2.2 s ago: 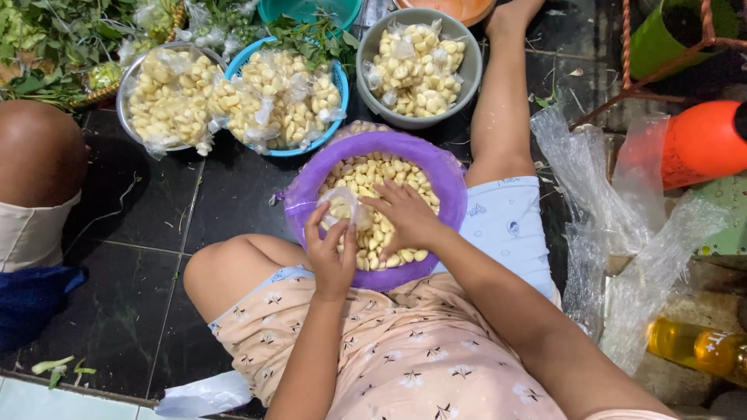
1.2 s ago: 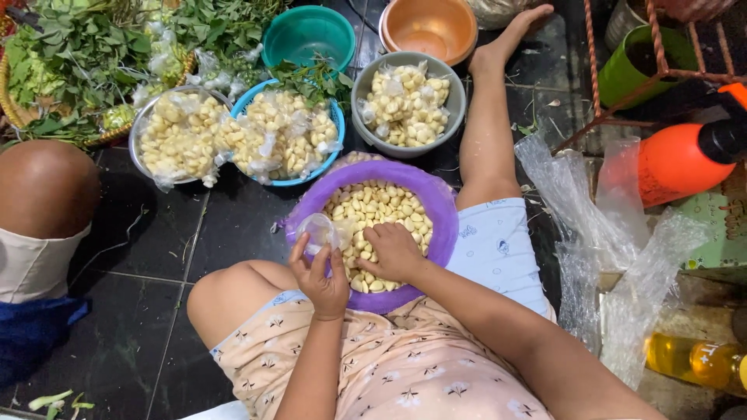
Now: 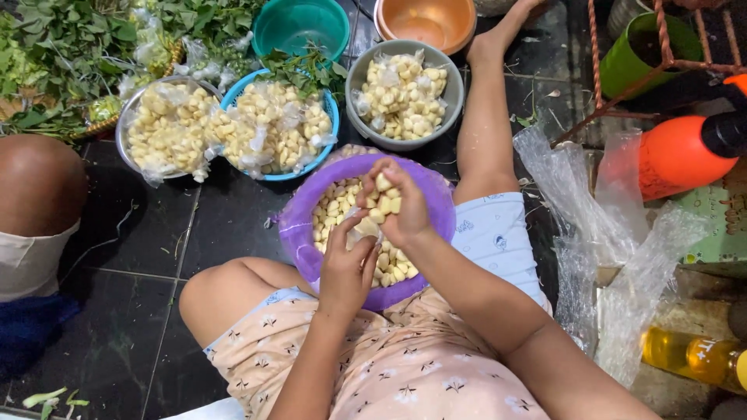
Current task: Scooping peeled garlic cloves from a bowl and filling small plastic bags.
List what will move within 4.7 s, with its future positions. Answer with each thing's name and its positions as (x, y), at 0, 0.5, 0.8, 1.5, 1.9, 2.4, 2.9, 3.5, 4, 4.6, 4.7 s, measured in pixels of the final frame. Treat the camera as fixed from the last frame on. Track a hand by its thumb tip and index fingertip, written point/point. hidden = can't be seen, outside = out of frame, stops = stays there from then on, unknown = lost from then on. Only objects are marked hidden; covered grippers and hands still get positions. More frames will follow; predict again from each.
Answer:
small clear plastic bag: (363, 230) (350, 235) (348, 239) (343, 241) (337, 227) (354, 245) (399, 258) (386, 248) (340, 244) (354, 248) (350, 247)
handful of peeled garlic cloves: (384, 199) (357, 211) (358, 225) (351, 217) (334, 231) hidden hidden hidden hidden hidden hidden
left hand: (377, 247)/(375, 242) (365, 254)/(364, 248) (361, 260)/(362, 254) (356, 263)/(358, 258) (347, 250)/(350, 247) (380, 283)/(373, 259) (369, 301)/(371, 299) (347, 273)/(369, 284) (356, 267)/(352, 267) (358, 272)/(366, 254) (359, 271)/(366, 254)
right hand: (390, 168)/(377, 171) (357, 197)/(353, 192) (353, 194)/(353, 190) (350, 179)/(340, 188) (347, 213)/(332, 178) (351, 252)/(348, 244) (425, 234)/(414, 206) (364, 295)/(368, 293) (370, 273)/(380, 264) (374, 252)/(373, 250) (370, 250)/(373, 250)

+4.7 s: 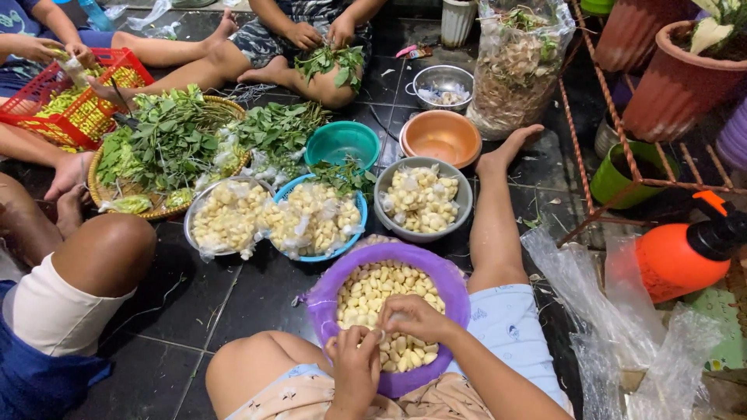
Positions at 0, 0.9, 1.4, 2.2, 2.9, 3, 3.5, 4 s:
small clear plastic bag: (627, 278) (627, 278) (627, 278) (627, 278) (627, 278) (627, 278) (611, 271) (639, 233)
left hand: (375, 351)/(382, 333) (372, 337)/(377, 329) (367, 337)/(371, 318) (368, 333)/(365, 330) (353, 326)/(353, 323) (341, 323)/(345, 316) (352, 322)/(352, 312) (368, 323)/(365, 308)
right hand: (387, 329)/(389, 329) (374, 319)/(375, 317) (372, 331)/(369, 324) (372, 320)/(366, 324) (370, 326)/(360, 316) (382, 302)/(373, 293) (565, 235)/(588, 228) (589, 265)/(596, 264)

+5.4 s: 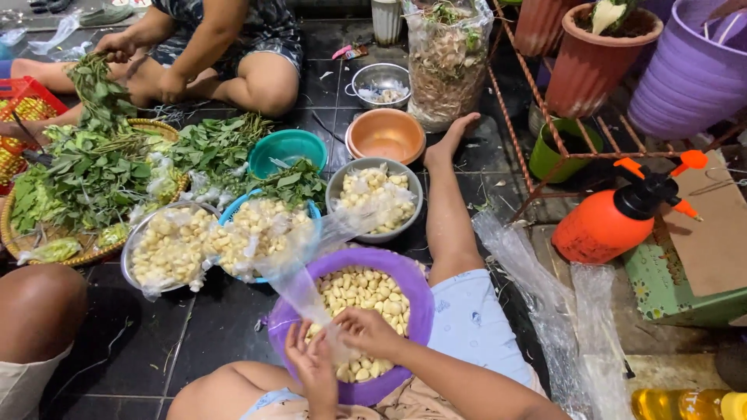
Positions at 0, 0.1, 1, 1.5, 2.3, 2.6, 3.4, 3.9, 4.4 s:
small clear plastic bag: (313, 306) (319, 302) (329, 303) (345, 310) (349, 329) (332, 335) (337, 319) (303, 318) (308, 320)
left hand: (327, 343)/(300, 323) (352, 344)/(318, 323) (332, 339)/(328, 326) (334, 339)/(329, 325) (354, 355)/(350, 339) (326, 348)/(314, 340) (351, 345)/(345, 339) (316, 344)/(317, 335) (317, 343)/(319, 334)
right hand: (347, 337)/(334, 324) (348, 321)/(344, 317) (353, 331)/(343, 316) (356, 327)/(345, 317) (357, 321)/(353, 311) (349, 344)/(337, 317) (360, 327)/(352, 323) (385, 371)/(354, 319) (364, 382)/(342, 342)

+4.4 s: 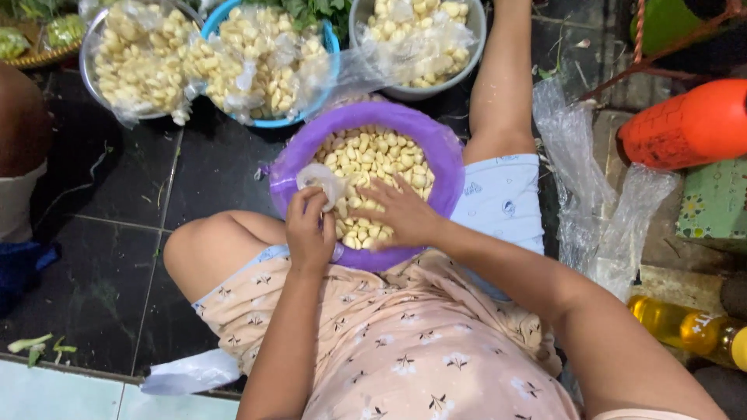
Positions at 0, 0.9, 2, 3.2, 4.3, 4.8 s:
small clear plastic bag: (321, 186) (320, 189) (330, 190) (313, 188) (363, 194) (362, 195)
handful of peeled garlic cloves: hidden hidden hidden (359, 196) (397, 163) (376, 174)
left hand: (328, 211)/(331, 202) (335, 216)/(334, 211) (339, 214)/(337, 204) (327, 211)/(323, 203) (366, 218)/(372, 207) (367, 218)/(375, 205)
right hand: (372, 255)/(354, 212) (406, 197)/(400, 185) (352, 204)/(362, 170) (342, 208)/(348, 185) (400, 134)/(391, 138) (366, 145)/(359, 144)

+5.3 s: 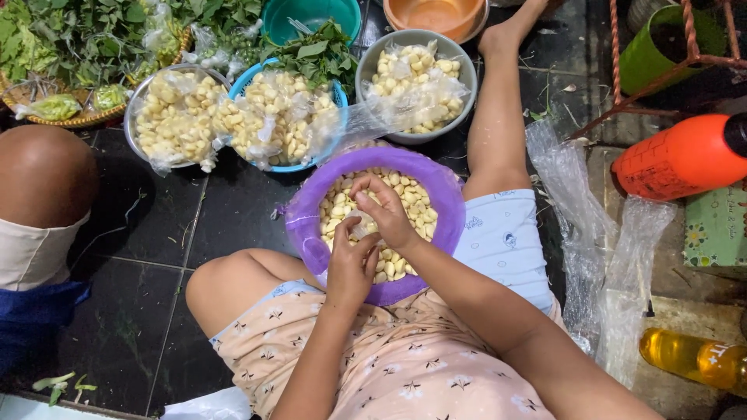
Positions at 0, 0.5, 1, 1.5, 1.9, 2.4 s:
small clear plastic bag: (363, 229) (361, 232) (365, 227) (366, 223) (368, 224) (354, 216)
handful of peeled garlic cloves: (370, 216) (365, 227) (371, 226) (363, 231) hidden hidden
left hand: (375, 250)/(382, 237) (371, 249)/(376, 238) (371, 249)/(381, 243) (371, 249)/(375, 245) (375, 245)/(379, 243) (352, 246)/(358, 235)
right hand: (358, 193)/(351, 192) (368, 205)/(354, 202) (396, 179)/(384, 165) (377, 211)/(374, 203) (383, 209)/(370, 215) (375, 210)/(365, 189)

